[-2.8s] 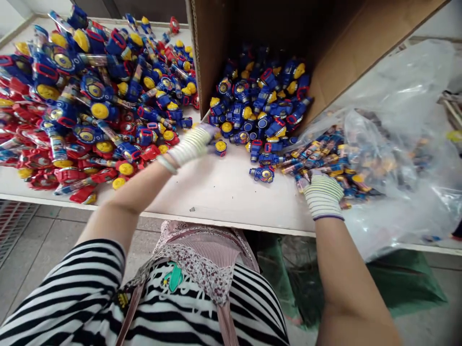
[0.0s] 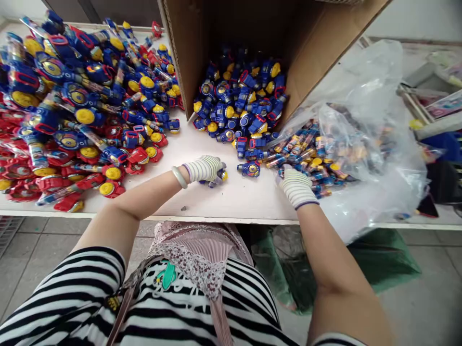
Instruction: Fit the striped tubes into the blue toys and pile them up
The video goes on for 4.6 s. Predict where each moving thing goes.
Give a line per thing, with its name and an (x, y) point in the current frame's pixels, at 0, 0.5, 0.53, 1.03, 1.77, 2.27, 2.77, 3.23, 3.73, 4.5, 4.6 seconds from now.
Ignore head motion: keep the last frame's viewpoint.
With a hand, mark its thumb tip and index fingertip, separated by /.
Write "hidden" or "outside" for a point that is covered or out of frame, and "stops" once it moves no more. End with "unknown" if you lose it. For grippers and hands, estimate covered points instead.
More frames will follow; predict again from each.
blue toy with yellow cap: (211, 179) (221, 174) (221, 175) (215, 173) (215, 180) (214, 180) hidden hidden hidden hidden hidden
striped tube: hidden (242, 186) (242, 187) (234, 188) (228, 199) (224, 201) hidden hidden hidden hidden hidden
blue toy with yellow cap: hidden hidden hidden hidden hidden hidden (202, 177) (207, 179) (216, 177) (204, 180) hidden
striped tube: hidden hidden hidden hidden hidden hidden hidden hidden (238, 185) (220, 194) hidden
left hand: (222, 183)/(224, 171) (223, 179)/(225, 166) (223, 181)/(225, 167) (225, 173)/(220, 164) (224, 182)/(220, 172) (224, 189)/(223, 177) unknown
right hand: (279, 177)/(285, 168) (235, 191)/(237, 181) (233, 190)/(234, 180) (229, 190)/(232, 185) (225, 189)/(221, 202) (224, 193)/(218, 206) (251, 186)/(251, 180) (277, 164)/(272, 160) (233, 189)/(233, 180) (220, 188)/(217, 192) (247, 170)/(243, 167)

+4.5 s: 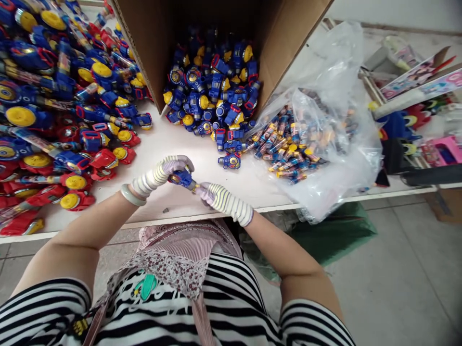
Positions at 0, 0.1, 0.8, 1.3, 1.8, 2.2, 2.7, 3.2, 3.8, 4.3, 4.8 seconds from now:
blue toy with yellow cap: (230, 161) (230, 161) (214, 164) (201, 166) (201, 170) (196, 175) (170, 154) hidden hidden hidden hidden
striped tube: hidden hidden hidden (223, 175) (218, 188) (213, 197) (192, 173) hidden hidden hidden hidden
blue toy with yellow cap: hidden hidden hidden (233, 146) (233, 146) (233, 146) (233, 146) (233, 146) (212, 171) (203, 173) (203, 176)
striped tube: hidden hidden hidden (241, 159) (241, 159) (241, 159) (241, 159) (239, 159) (239, 178) (222, 186) (220, 190)
right hand: (200, 184)/(198, 189) (225, 162)/(222, 159) (266, 152)/(271, 144) (220, 177)/(220, 170) (216, 178)/(211, 191) (210, 184)/(205, 204) (198, 177)/(193, 179) (242, 163)/(241, 155) (238, 182)/(236, 172) (217, 189)/(219, 183) (213, 190)/(215, 191)

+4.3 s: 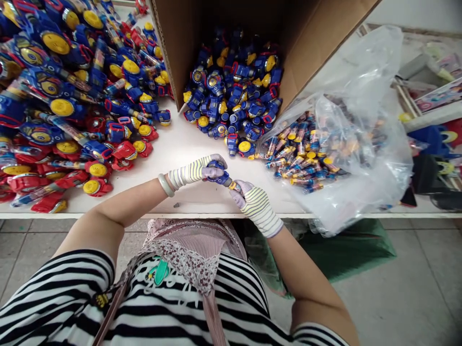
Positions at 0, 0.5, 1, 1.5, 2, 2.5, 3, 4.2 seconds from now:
striped tube: (236, 187) (234, 191) (232, 190) (226, 195) (225, 195) (225, 196) (227, 192) hidden
left hand: (224, 172)/(223, 169) (228, 177)/(225, 172) (226, 172)/(222, 169) (222, 176)/(218, 172) (217, 174)/(218, 169) (219, 179)/(217, 171) (220, 172)/(215, 171) (223, 129)/(216, 128)
right hand: (229, 190)/(230, 183) (225, 191)/(226, 191) (222, 190)/(227, 194) (220, 192)/(221, 200) (223, 189)/(218, 199) (217, 195)/(221, 202) (218, 190)/(220, 193) (275, 168)/(273, 161)

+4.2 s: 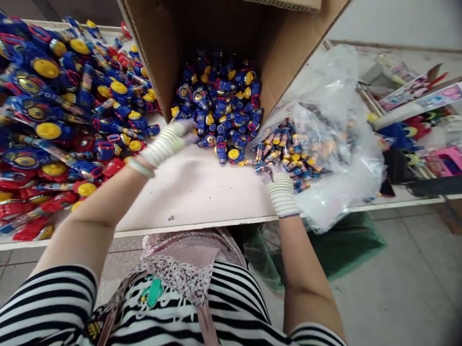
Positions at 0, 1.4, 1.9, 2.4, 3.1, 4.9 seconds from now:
blue toy with yellow cap: (222, 152) (206, 180) (183, 169) hidden hidden hidden
striped tube: hidden (222, 199) (203, 191) hidden hidden hidden
blue toy with yellow cap: (235, 155) (235, 155) (235, 155) (235, 155) (208, 174) hidden
left hand: (211, 140)/(205, 139) (217, 179)/(213, 173) (188, 167)/(189, 165) (216, 160)/(221, 148) (208, 164)/(209, 159) (203, 134)/(195, 125)
right hand: (264, 172)/(262, 166) (221, 187)/(211, 203) (212, 185)/(201, 197) (251, 169)/(252, 161) (216, 189)/(218, 180) (239, 166)/(244, 160)

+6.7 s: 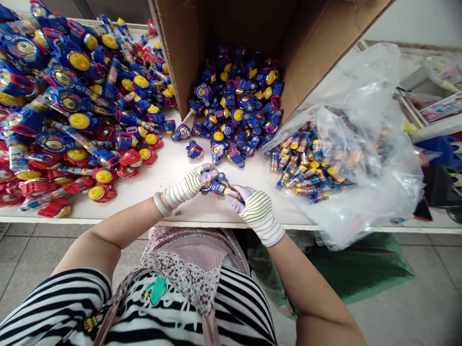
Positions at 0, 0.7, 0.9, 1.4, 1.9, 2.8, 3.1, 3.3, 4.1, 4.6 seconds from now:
blue toy with yellow cap: (215, 184) (203, 187) hidden hidden hidden hidden hidden hidden hidden hidden
striped tube: (233, 194) (220, 204) hidden hidden hidden hidden hidden hidden hidden hidden
blue toy with yellow cap: (223, 185) (223, 185) (223, 185) (221, 185) (211, 176) (210, 183) (207, 180) hidden hidden hidden
striped tube: hidden hidden hidden (257, 189) (231, 190) (222, 207) (220, 197) hidden hidden hidden
blue toy with yellow cap: (182, 133) (182, 133) (182, 133) (182, 133) (182, 133) (182, 133) (182, 133) (182, 133) (191, 138) (195, 169)
striped tube: hidden hidden hidden hidden hidden hidden hidden hidden (229, 183) (218, 186)
left hand: (220, 170)/(217, 178) (214, 186)/(212, 182) unknown
right hand: (225, 194)/(227, 186) (214, 203)/(210, 196) (259, 181)/(262, 170) (259, 187)/(258, 182) (229, 194)/(228, 184) (222, 193)/(213, 208) (212, 192)/(214, 202) (247, 168)/(245, 163) (228, 186)/(226, 183) (214, 188)/(216, 180)

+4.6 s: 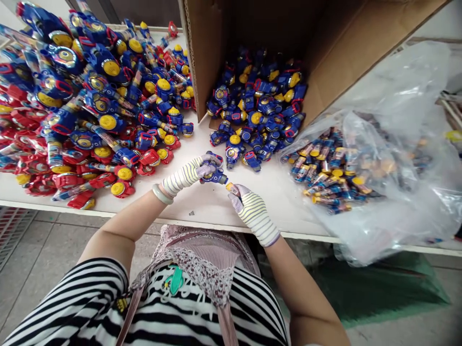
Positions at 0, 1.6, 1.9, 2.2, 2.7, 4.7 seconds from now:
blue toy with yellow cap: (214, 159) (214, 159) (221, 171) (226, 171) (232, 177) hidden
striped tube: hidden hidden hidden (296, 191) (246, 194) hidden
left hand: (217, 169)/(222, 165) (215, 148)/(210, 136) (223, 177)/(218, 162) (224, 177)/(224, 154) (238, 179)/(233, 164) (222, 151)/(219, 139)
right hand: (229, 192)/(230, 184) (284, 193)/(282, 185) (308, 190)/(306, 185) (289, 190)/(286, 181) (241, 195)/(242, 186) (277, 178)/(278, 171)

